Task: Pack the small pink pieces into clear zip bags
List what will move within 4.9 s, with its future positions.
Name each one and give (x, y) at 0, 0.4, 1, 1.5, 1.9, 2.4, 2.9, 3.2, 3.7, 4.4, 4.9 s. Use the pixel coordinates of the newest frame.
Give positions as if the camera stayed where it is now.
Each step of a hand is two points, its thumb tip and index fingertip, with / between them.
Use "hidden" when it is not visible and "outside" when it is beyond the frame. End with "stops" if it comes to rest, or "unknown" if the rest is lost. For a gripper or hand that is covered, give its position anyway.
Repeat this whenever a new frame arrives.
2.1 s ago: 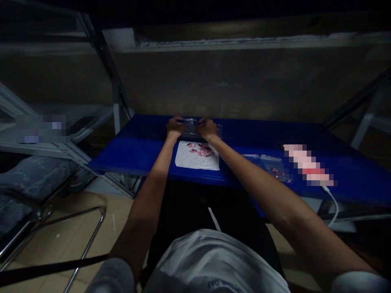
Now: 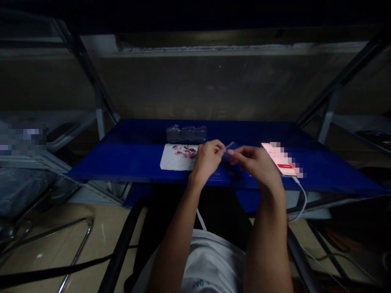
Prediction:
clear zip bag: (228, 151) (213, 149) (208, 152) (204, 150) (206, 149) (201, 151) (195, 150) (190, 150) (175, 142) (173, 144) (174, 145)
left hand: (225, 150)/(227, 152) (214, 153)/(216, 154) (210, 157)/(209, 158) (195, 150)/(197, 152) (201, 151)/(210, 151) (193, 151)/(200, 145) (184, 154)/(189, 145) (180, 153)/(185, 145) (162, 149)/(164, 144) (166, 153)/(170, 148) (166, 153)/(169, 149)
right hand: (227, 151)/(229, 158) (211, 151)/(213, 155) (209, 153)/(208, 158) (209, 150)/(210, 156) (208, 149)/(209, 156) (207, 152)/(207, 148) (201, 152)/(204, 150) (194, 151)/(200, 149) (181, 142)/(181, 142) (181, 146)/(177, 149) (179, 148)/(173, 143)

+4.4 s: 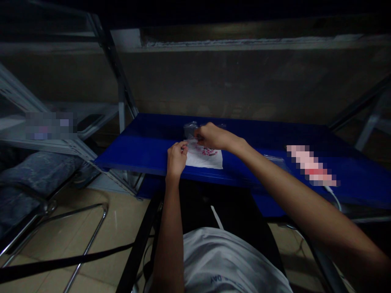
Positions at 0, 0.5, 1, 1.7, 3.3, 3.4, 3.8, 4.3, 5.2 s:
clear zip bag: (195, 139) (195, 141) (195, 146) (197, 145) (210, 126) (210, 126) (213, 128) stops
clear zip bag: (276, 164) (276, 164) (276, 164) (276, 164) (276, 164) (276, 164) (276, 164) (285, 168) (264, 142)
left hand: (186, 149)/(190, 144) (185, 148)/(189, 145) (185, 148)/(188, 144) (187, 149)/(189, 144) (206, 122)/(205, 118) (205, 123)/(205, 118) (205, 122)/(208, 118) (279, 159)/(277, 156) (254, 143)/(256, 144)
right hand: (203, 142)/(199, 145) (200, 144)/(194, 138) (202, 150)/(200, 148) (202, 146)/(201, 146) (214, 132)/(214, 130) unknown

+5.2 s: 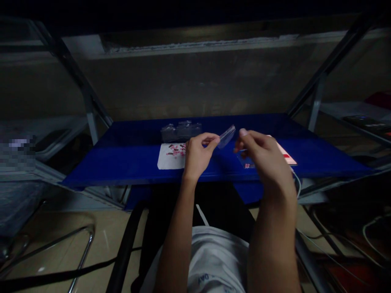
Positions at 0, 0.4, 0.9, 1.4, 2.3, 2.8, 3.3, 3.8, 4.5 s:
clear zip bag: (225, 138) (196, 141) (194, 143) (189, 145) (192, 147) (192, 149) (188, 145) (185, 149) (187, 150)
left hand: (219, 140)/(221, 140) (197, 148)/(196, 148) (195, 147)/(194, 151) (183, 144)/(185, 145) (183, 149)/(187, 143) (183, 155)/(187, 147) (173, 151)/(175, 148) (180, 155)/(182, 154) (178, 155)/(181, 156)
right hand: (241, 130)/(239, 146) (193, 142)/(198, 145) (194, 144)/(195, 147) (192, 143)/(194, 148) (195, 147)/(199, 145) (195, 150)/(202, 147) (196, 143)/(197, 142) (192, 145)/(187, 147) (194, 153)/(192, 148)

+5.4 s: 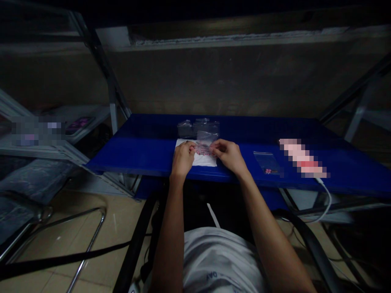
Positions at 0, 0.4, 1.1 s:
clear zip bag: (206, 142) (213, 135) (216, 134)
left hand: (194, 150)/(198, 147) (199, 142)/(200, 139) (211, 129)/(213, 122)
right hand: (210, 149)/(210, 149) (212, 144)/(214, 144) (223, 137)/(224, 134)

